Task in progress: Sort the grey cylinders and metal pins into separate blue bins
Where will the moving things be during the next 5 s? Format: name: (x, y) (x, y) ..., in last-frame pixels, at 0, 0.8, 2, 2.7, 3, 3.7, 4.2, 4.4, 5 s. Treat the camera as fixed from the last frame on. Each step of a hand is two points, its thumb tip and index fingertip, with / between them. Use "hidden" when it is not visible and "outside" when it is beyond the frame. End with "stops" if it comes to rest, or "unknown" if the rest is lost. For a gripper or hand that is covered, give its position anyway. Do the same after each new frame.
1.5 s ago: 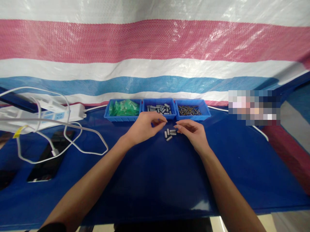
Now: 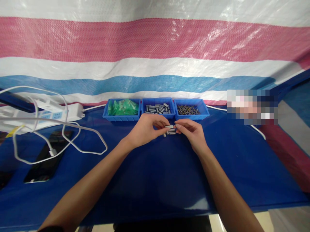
small grey cylinder: (165, 135) (165, 135) (165, 135) (165, 133) (164, 132) (170, 129) (171, 127) (171, 126) (170, 124)
left hand: (171, 129)/(170, 128) (172, 127)/(170, 126) (163, 122)/(165, 121) (164, 137)/(166, 133) (164, 135)/(168, 132) (174, 130)/(173, 128) (175, 126)/(169, 129) (174, 124)/(170, 128) (171, 125)/(168, 123)
right hand: (176, 125)/(175, 123) (170, 131)/(171, 127) (175, 125)/(174, 124) (175, 124)/(174, 124) (176, 124)/(174, 124) (173, 130)/(173, 125) stops

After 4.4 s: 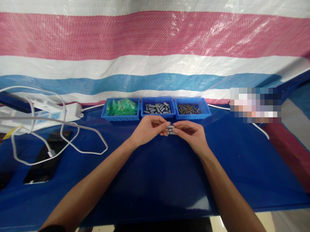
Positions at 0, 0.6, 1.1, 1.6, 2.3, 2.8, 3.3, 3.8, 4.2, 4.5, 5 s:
small grey cylinder: (167, 132) (167, 132) (167, 132) (168, 131) (169, 126) (170, 126) (172, 128) (169, 125) (159, 110) hidden hidden
left hand: (174, 125)/(170, 129) (171, 126)/(168, 123) (160, 114)/(159, 112) (167, 135)/(170, 133) (170, 128)/(170, 127) (171, 128)/(169, 127) (173, 130)/(170, 126) (171, 124)/(167, 124) (160, 113)/(158, 107) (161, 115)/(162, 113) (170, 136)/(177, 133)

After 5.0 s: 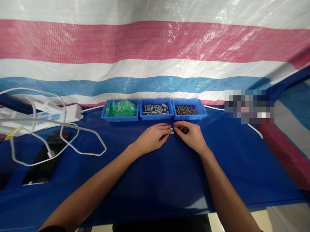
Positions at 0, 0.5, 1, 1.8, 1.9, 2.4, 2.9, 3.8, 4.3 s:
small grey cylinder: (170, 129) (163, 126) (165, 127) (169, 127) (169, 127) (161, 110) hidden hidden hidden
left hand: (169, 136)/(175, 133) (162, 128)/(167, 124) (166, 123)/(166, 118) (170, 128)/(167, 126) (170, 127)/(168, 126) (162, 117)/(160, 111) (167, 126)/(169, 126) (164, 129)/(168, 126) (167, 130)/(169, 126)
right hand: (176, 128)/(173, 126) (175, 128)/(173, 126) (175, 129)/(172, 125) (172, 131)/(171, 126) (172, 131)/(171, 127) (173, 132)/(171, 127) (172, 133)/(171, 130) (170, 132)/(167, 124) (170, 130)/(168, 130)

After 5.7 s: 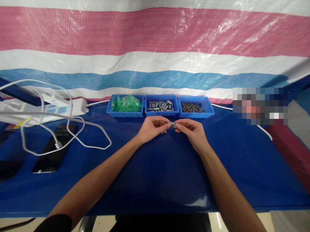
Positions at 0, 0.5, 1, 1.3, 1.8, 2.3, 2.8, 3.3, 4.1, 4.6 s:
blue bin for grey cylinders: (161, 105) (161, 105) (161, 105) (161, 105) (161, 105) (161, 105) (161, 105) (161, 105) (161, 105) (163, 113)
small grey cylinder: (173, 124) (168, 113) hidden hidden hidden hidden hidden hidden hidden hidden
pile of grey cylinders: (161, 106) (161, 106) (161, 106) (161, 106) (161, 106) (161, 106) (161, 106) (161, 106) (161, 106) (163, 114)
left hand: (174, 126)/(171, 125) (170, 117)/(167, 113) (166, 117)/(164, 121) (165, 123)/(164, 127) (164, 125)/(164, 129) (164, 126)/(164, 129) (164, 125)/(164, 128) (163, 125)/(164, 128) (156, 116)/(162, 112) (156, 121)/(159, 123)
right hand: (176, 125)/(175, 123) (177, 125)/(177, 122) (176, 125)/(179, 131) (176, 127)/(190, 134) (176, 128)/(189, 133) (175, 128)/(189, 133) (175, 128)/(188, 134) (174, 127)/(184, 135) (173, 125)/(178, 133) (176, 121)/(180, 123)

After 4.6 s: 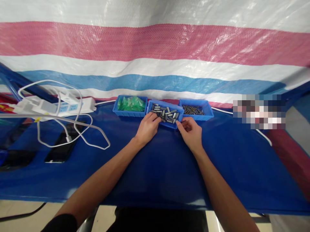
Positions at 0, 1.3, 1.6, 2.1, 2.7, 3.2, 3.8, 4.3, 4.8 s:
blue bin for grey cylinders: (165, 114) (164, 118) (164, 120) (165, 120) (164, 108) stops
blue bin for metal pins: (196, 110) (196, 110) (196, 110) (196, 110) (196, 110) (196, 110) (198, 113) (170, 117) (150, 118)
pile of grey cylinders: (165, 115) (168, 127) (170, 134) (168, 138) stops
pile of dark metal pins: (193, 110) (193, 110) (193, 110) (193, 110) hidden hidden (193, 115) (172, 119) (155, 122)
left hand: (158, 121)/(161, 124) (172, 135)/(172, 133) (171, 135)/(171, 135) (169, 134)/(172, 130) (154, 139)/(156, 128) (173, 145)/(176, 135) (172, 126)/(171, 113) (178, 134)/(168, 109) (157, 136)/(146, 110)
right hand: (177, 122)/(181, 124) (178, 128)/(178, 131) (178, 130)/(175, 130) (180, 129)/(177, 131) (174, 114)/(182, 113) (183, 111)/(185, 107) (194, 122)/(194, 121) (181, 134)/(180, 128) (165, 135)/(172, 122)

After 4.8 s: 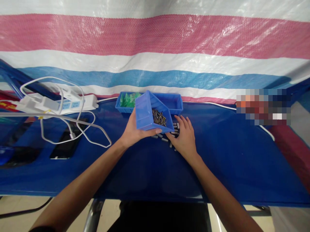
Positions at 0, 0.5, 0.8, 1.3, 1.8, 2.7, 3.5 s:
blue bin for metal pins: (154, 113) (160, 119) (169, 117) (179, 114) (205, 103) (198, 105) (197, 105)
pile of dark metal pins: (158, 118) (167, 126) (172, 130) stops
left hand: (161, 131)/(149, 106) (168, 136)/(161, 109) (173, 137)/(167, 108) (184, 124)/(171, 99) (168, 102)/(170, 107) (171, 116)/(174, 111) (169, 117)/(173, 111)
right hand: (167, 131)/(174, 118) (179, 123)/(176, 118) (181, 123)/(179, 117) (176, 132)/(177, 135) (202, 119)/(200, 120) (195, 115)/(193, 110) (195, 115)/(193, 107)

